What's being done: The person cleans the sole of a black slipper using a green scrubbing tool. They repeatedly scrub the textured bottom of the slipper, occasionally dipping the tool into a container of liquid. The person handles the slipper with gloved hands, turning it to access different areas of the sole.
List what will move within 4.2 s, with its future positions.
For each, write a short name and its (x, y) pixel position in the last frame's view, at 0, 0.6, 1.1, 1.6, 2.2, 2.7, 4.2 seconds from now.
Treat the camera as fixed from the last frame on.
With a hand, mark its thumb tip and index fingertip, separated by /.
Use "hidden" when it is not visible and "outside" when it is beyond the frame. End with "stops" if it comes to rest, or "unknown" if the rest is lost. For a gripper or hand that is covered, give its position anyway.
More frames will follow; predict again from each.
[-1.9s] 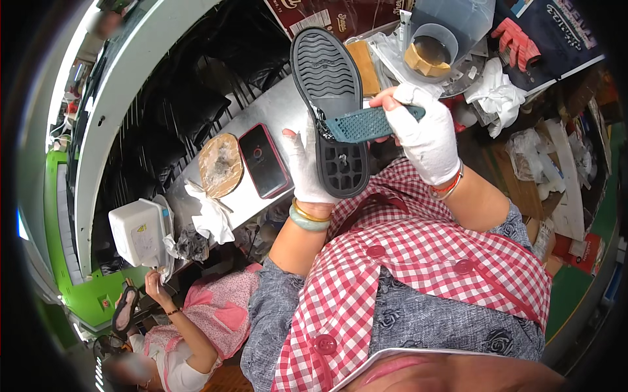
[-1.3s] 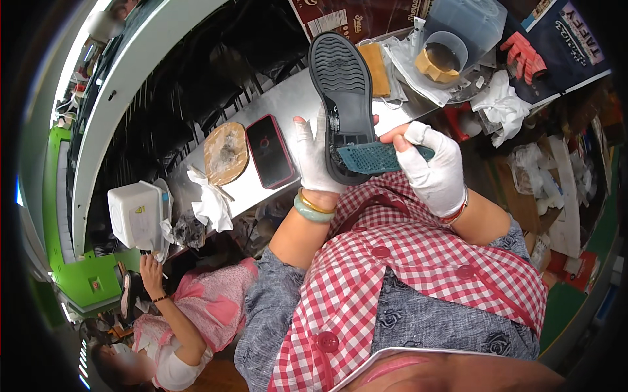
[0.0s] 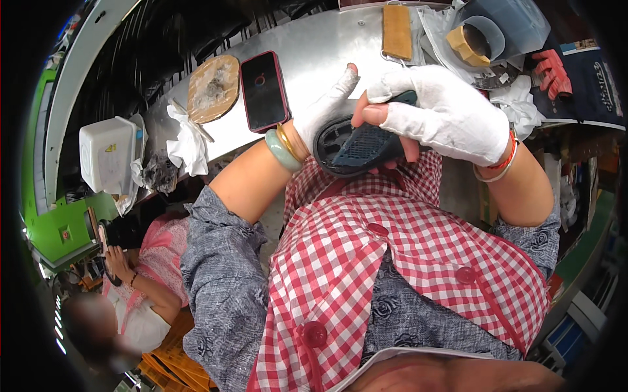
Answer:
black slipper sole: (378, 140) (377, 138) (340, 55) (343, 69) (367, 34) (377, 35) (376, 55)
green scrubbing tool: (371, 139) (415, 134) (502, 46) (491, 55) (412, 58) (412, 69) (409, 97)
left hand: (351, 62)/(398, 98) (344, 66)/(387, 118) (282, 59)/(331, 54) (296, 82)/(337, 80) (315, 59)/(371, 52) (327, 70)/(384, 61) (320, 79)/(374, 76)
right hand: (367, 113)/(367, 122) (431, 117)/(423, 122) (518, 44)/(510, 41) (510, 50)/(499, 48) (446, 49)/(422, 43) (444, 62)/(424, 58) (439, 81)/(419, 84)

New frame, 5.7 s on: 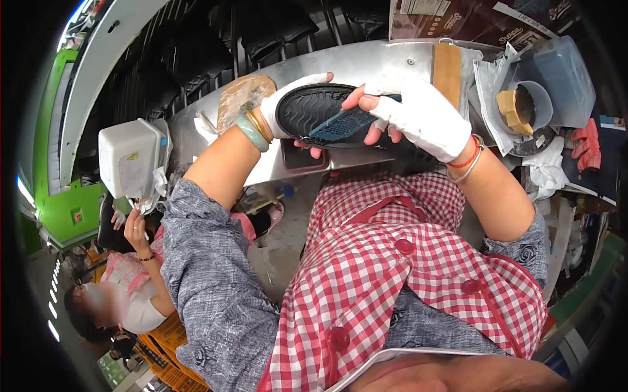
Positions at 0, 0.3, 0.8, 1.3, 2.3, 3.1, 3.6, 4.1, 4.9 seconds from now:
black slipper sole: (343, 118) (353, 121) (353, 120) (353, 126) (371, 99) hidden hidden hidden hidden
black slipper sole: hidden hidden hidden hidden hidden hidden outside hidden (370, 120)
green scrubbing tool: (349, 121) (362, 121) (389, 125) (438, 125) (440, 94) (409, 86) (365, 88) (389, 83) (517, 106)
left hand: (327, 74)/(351, 114) (332, 70)/(347, 118) (327, 74)/(335, 109) (309, 75)/(337, 107) (325, 91)/(366, 90) outside outside/(110, 6) (102, 10)/(109, 7) (334, 146)/(345, 135)
right hand: (363, 97)/(352, 110) (378, 97)/(366, 112) (401, 105)/(391, 113) (469, 108)/(451, 111) (467, 109)/(462, 95) (406, 119)/(411, 97) (378, 121)/(381, 99) (386, 114)/(386, 95) (530, 101)/(523, 99)

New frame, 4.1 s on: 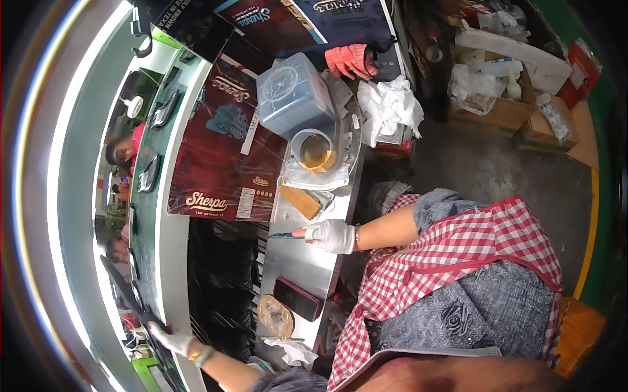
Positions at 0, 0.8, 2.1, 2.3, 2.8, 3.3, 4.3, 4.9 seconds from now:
black slipper sole: (128, 292) (309, 258) (298, 254) (297, 256) (292, 254) (298, 254) (341, 275) (296, 263)
green scrubbing tool: (289, 235) (317, 144) (299, 233) (294, 242) (309, 261) (316, 277) (305, 299) (312, 212)
left hand: (152, 331)/(153, 327) (310, 290)/(313, 277) (281, 289)/(295, 255) (279, 291)/(297, 255) (279, 287)/(283, 255) (279, 284)/(287, 250) (280, 273)/(314, 249) (276, 286)/(283, 263)
right hand: (309, 247)/(297, 241) (310, 134)/(313, 133) (293, 207)/(294, 215) (289, 223)/(291, 229) (302, 248)/(304, 251) (311, 264)/(311, 267) (291, 296)/(300, 294) (304, 182)/(306, 189)

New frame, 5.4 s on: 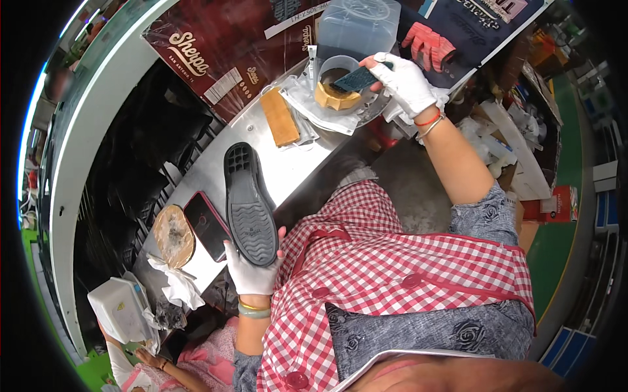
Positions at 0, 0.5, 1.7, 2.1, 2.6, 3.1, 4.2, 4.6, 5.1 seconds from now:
black slipper sole: (249, 203) (246, 153) (253, 161) (256, 159) (255, 160) (259, 163) (241, 210) (240, 193) (242, 190)
green scrubbing tool: (357, 78) (345, 96) (277, 111) (279, 157) (287, 211) (277, 171) (212, 225) (215, 209) (236, 194)
left hand: (224, 238)/(248, 216) (220, 192)/(248, 166) (245, 223)/(276, 177) (236, 213)/(271, 172) (218, 207)/(265, 184) (223, 205)/(267, 176) (197, 200)/(230, 197) (192, 181)/(220, 197) (184, 175)/(215, 204)
right hand: (368, 61)/(362, 66) (368, 73)/(356, 80) (295, 85)/(281, 91) (292, 125)/(282, 137) (290, 184)/(286, 193) (289, 144)/(279, 155) (202, 206)/(210, 216) (203, 190)/(211, 196) (229, 175)/(236, 182)

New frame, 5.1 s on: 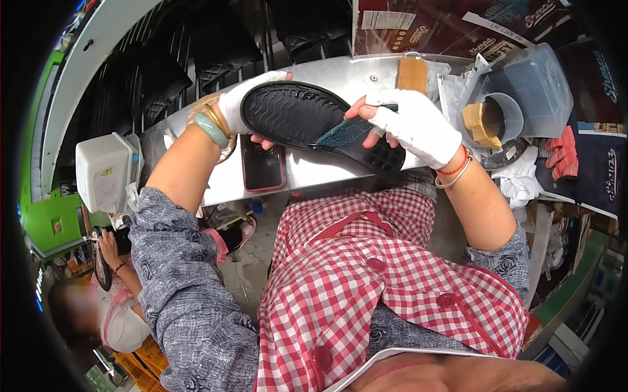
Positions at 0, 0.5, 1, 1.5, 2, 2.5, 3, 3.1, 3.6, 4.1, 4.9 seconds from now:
black slipper sole: (319, 122) (319, 126) (325, 117) (320, 113) outside outside stops
green scrubbing tool: (349, 129) (398, 140) (350, 134) (392, 122) (424, 97) (350, 99) (340, 103) (342, 100) (348, 96) (344, 103) (358, 100)
left hand: (287, 72)/(298, 120) (286, 76)/(295, 122) (269, 106)/(321, 112) (275, 116)/(324, 121) outside (425, 194)/(437, 183) (413, 199)/(425, 186) (409, 195)/(420, 183) (409, 184)/(412, 175) (417, 204)/(424, 191) (438, 162)/(446, 159)
right hand: (362, 108)/(353, 118) (415, 118)/(404, 126) (374, 158)/(365, 139) (410, 119)/(403, 112) (425, 123)/(430, 104) (355, 126)/(351, 111) (335, 135)/(333, 125) (335, 132)/(333, 123) (337, 128)/(336, 118) (334, 132)/(338, 124) (372, 130)/(368, 122)

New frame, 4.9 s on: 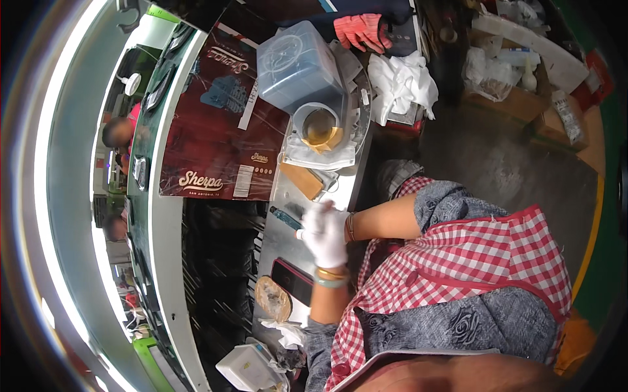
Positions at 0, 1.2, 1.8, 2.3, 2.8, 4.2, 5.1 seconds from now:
left hand: (329, 212)/(328, 205) (293, 140)/(291, 137) (280, 132)/(280, 134) (272, 132)/(273, 130) (296, 143)/(294, 137) stops
right hand: (311, 217)/(305, 215) (311, 236)/(304, 235) stops

